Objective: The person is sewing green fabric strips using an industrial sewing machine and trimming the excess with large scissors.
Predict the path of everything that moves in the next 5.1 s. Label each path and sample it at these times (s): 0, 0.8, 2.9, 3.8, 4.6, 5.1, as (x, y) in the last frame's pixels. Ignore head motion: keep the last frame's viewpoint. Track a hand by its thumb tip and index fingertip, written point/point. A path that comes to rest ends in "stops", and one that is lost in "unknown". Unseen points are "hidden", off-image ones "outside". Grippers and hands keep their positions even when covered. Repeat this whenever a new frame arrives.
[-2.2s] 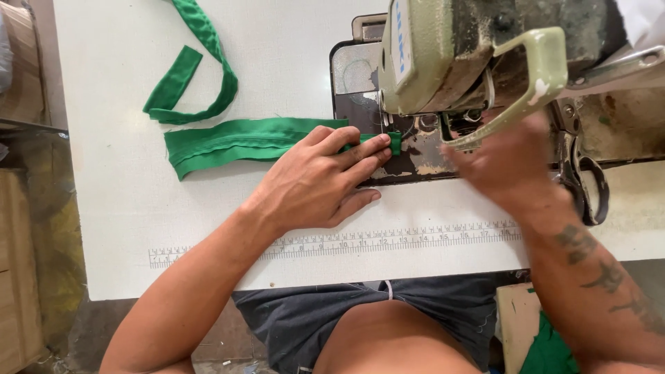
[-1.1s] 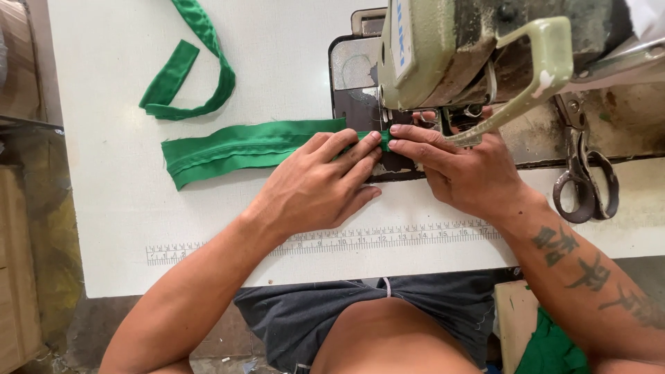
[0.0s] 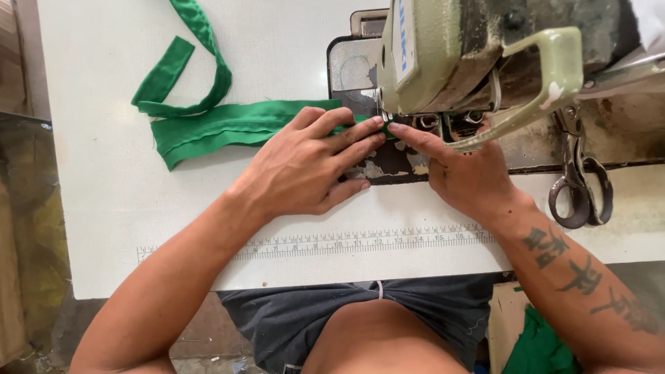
wide green fabric strip: (260, 121) (258, 130) (251, 135) (248, 113) (253, 129) (209, 133)
left hand: (370, 185)/(382, 133) (378, 186)/(381, 132) (385, 208)/(388, 127) (376, 134)/(371, 108) (362, 77)/(357, 67) (321, 135)/(333, 112)
right hand: (443, 145)/(399, 124) (442, 145)/(397, 125) outside outside unknown

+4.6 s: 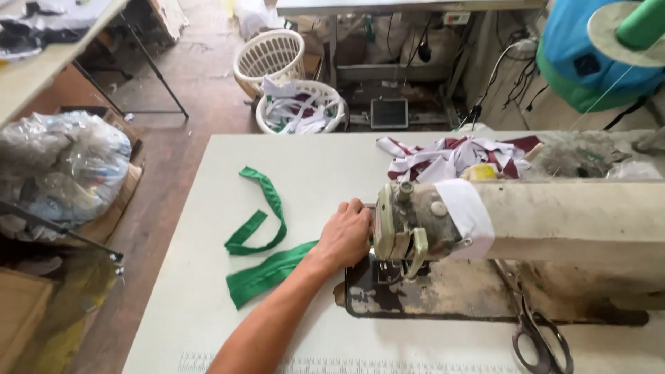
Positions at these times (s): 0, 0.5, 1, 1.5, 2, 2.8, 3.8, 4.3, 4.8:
wide green fabric strip: (291, 262) (274, 254) (270, 309) (264, 310) (264, 310) (262, 313) (266, 309) (405, 359) outside
narrow green fabric strip: (282, 231) (282, 231) (282, 231) (282, 231) (282, 231) (282, 231) (282, 231) (282, 231) (273, 216)
large metal scissors: (522, 309) (522, 309) (529, 309) outside (468, 360) outside outside (510, 296) (510, 296)
left hand: (368, 235)/(365, 229) (339, 264)/(347, 249) (338, 333)/(337, 339) (338, 344)/(336, 346) (338, 343)/(337, 347) (338, 348)/(336, 348) (327, 350)/(337, 338) outside/(399, 358) (270, 243)/(252, 217)

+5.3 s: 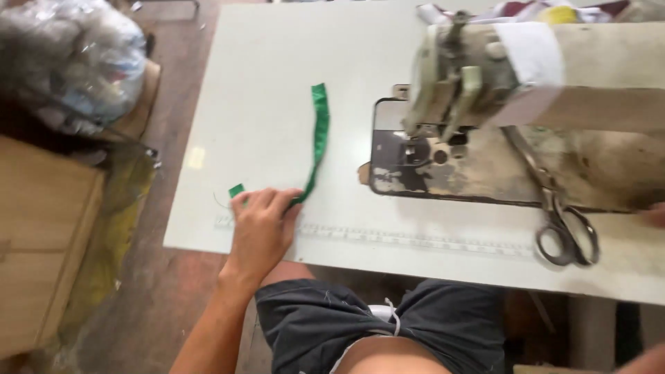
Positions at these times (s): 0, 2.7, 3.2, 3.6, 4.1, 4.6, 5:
narrow green fabric strip: (315, 171) hidden (250, 146) (250, 146) (238, 135) (262, 214) (269, 221)
wide green fabric strip: hidden outside (440, 280) (309, 214) (276, 211) (270, 204) (276, 208)

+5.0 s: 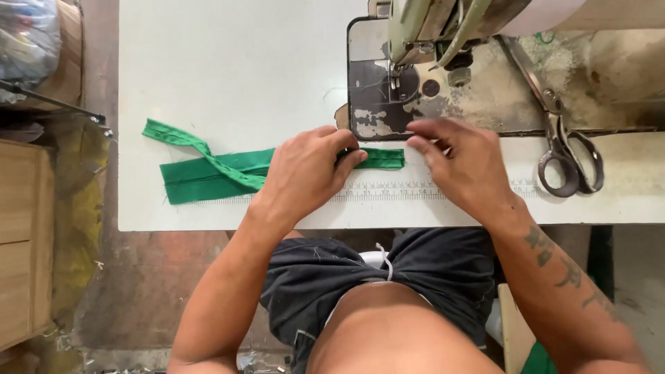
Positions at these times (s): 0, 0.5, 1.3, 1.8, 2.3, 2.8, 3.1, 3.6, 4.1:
narrow green fabric strip: (249, 182) (261, 176) (260, 171) (263, 164) (262, 163) (257, 122) (257, 102) stops
wide green fabric strip: (255, 164) (264, 159) (264, 152) (275, 149) (274, 150) (278, 110) (277, 94) stops
left hand: (360, 156)/(354, 153) (359, 156)/(353, 152) (355, 156)/(355, 142) (367, 174)/(387, 157) (368, 172)/(383, 158) (369, 124)/(384, 107) (367, 110)/(385, 92) (370, 107)/(383, 91) (370, 109)/(390, 90)
right hand: (409, 143)/(407, 133) (400, 179)/(395, 161) (398, 182)/(392, 160) (407, 175)/(407, 150) (406, 173)/(405, 157) (402, 134)/(403, 102) (407, 123)/(409, 86) (404, 120)/(410, 84) (406, 125)/(411, 87)

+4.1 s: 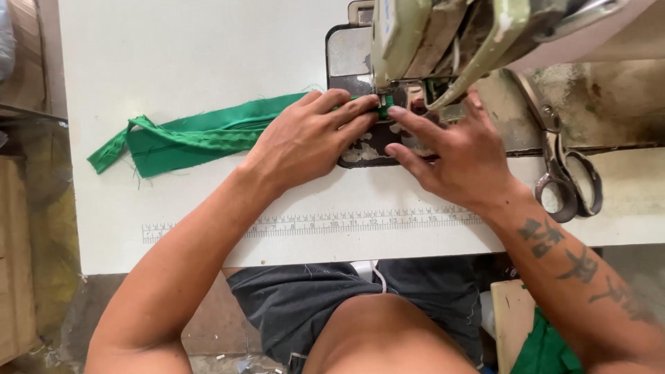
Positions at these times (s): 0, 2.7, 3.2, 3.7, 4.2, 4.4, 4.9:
narrow green fabric strip: (223, 139) (205, 115) (215, 116) (158, 117) (167, 169) (167, 175) (168, 181)
wide green fabric strip: (249, 116) (232, 99) (240, 95) (183, 83) (208, 176) (198, 166) (206, 166)
large metal scissors: (552, 140) (552, 140) (552, 140) (552, 140) (553, 159) (486, 251) (473, 273)
left hand: (351, 132)/(372, 111) (354, 93)/(363, 76) (336, 78)/(347, 62) (289, 95)/(294, 78) (319, 213)/(311, 220) (312, 216)/(308, 223) (311, 223)/(309, 223)

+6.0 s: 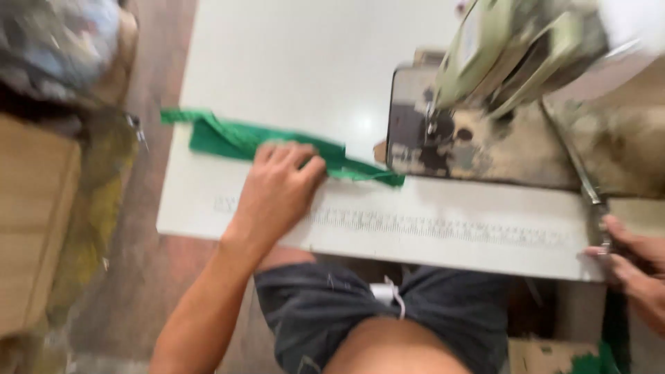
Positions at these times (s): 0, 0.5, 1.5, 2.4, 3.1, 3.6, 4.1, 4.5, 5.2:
narrow green fabric strip: (255, 140) (437, 277) (521, 182) (580, 228) (474, 206) (449, 226) (450, 255) (445, 258) (412, 255)
wide green fabric strip: (296, 148) (291, 170) (284, 211) (307, 200) (308, 211) (310, 225) (301, 223) (297, 225) (280, 226)
large metal scissors: (592, 203) (590, 171) stops
left hand: (314, 171)/(313, 177) (386, 214)/(386, 195) (389, 212)/(401, 198) (401, 206)/(431, 193) (409, 218)/(437, 202) (415, 212)/(435, 202) (411, 214)/(415, 212) (410, 213)/(427, 210) (399, 224)/(407, 217)
right hand: (604, 265)/(611, 226) (431, 217)/(424, 224) (513, 190)/(543, 176) (446, 207)/(464, 191) (453, 203)/(468, 182) (446, 238)/(454, 201) (455, 207)/(447, 189) (472, 223)/(434, 201) (473, 229)/(458, 197)

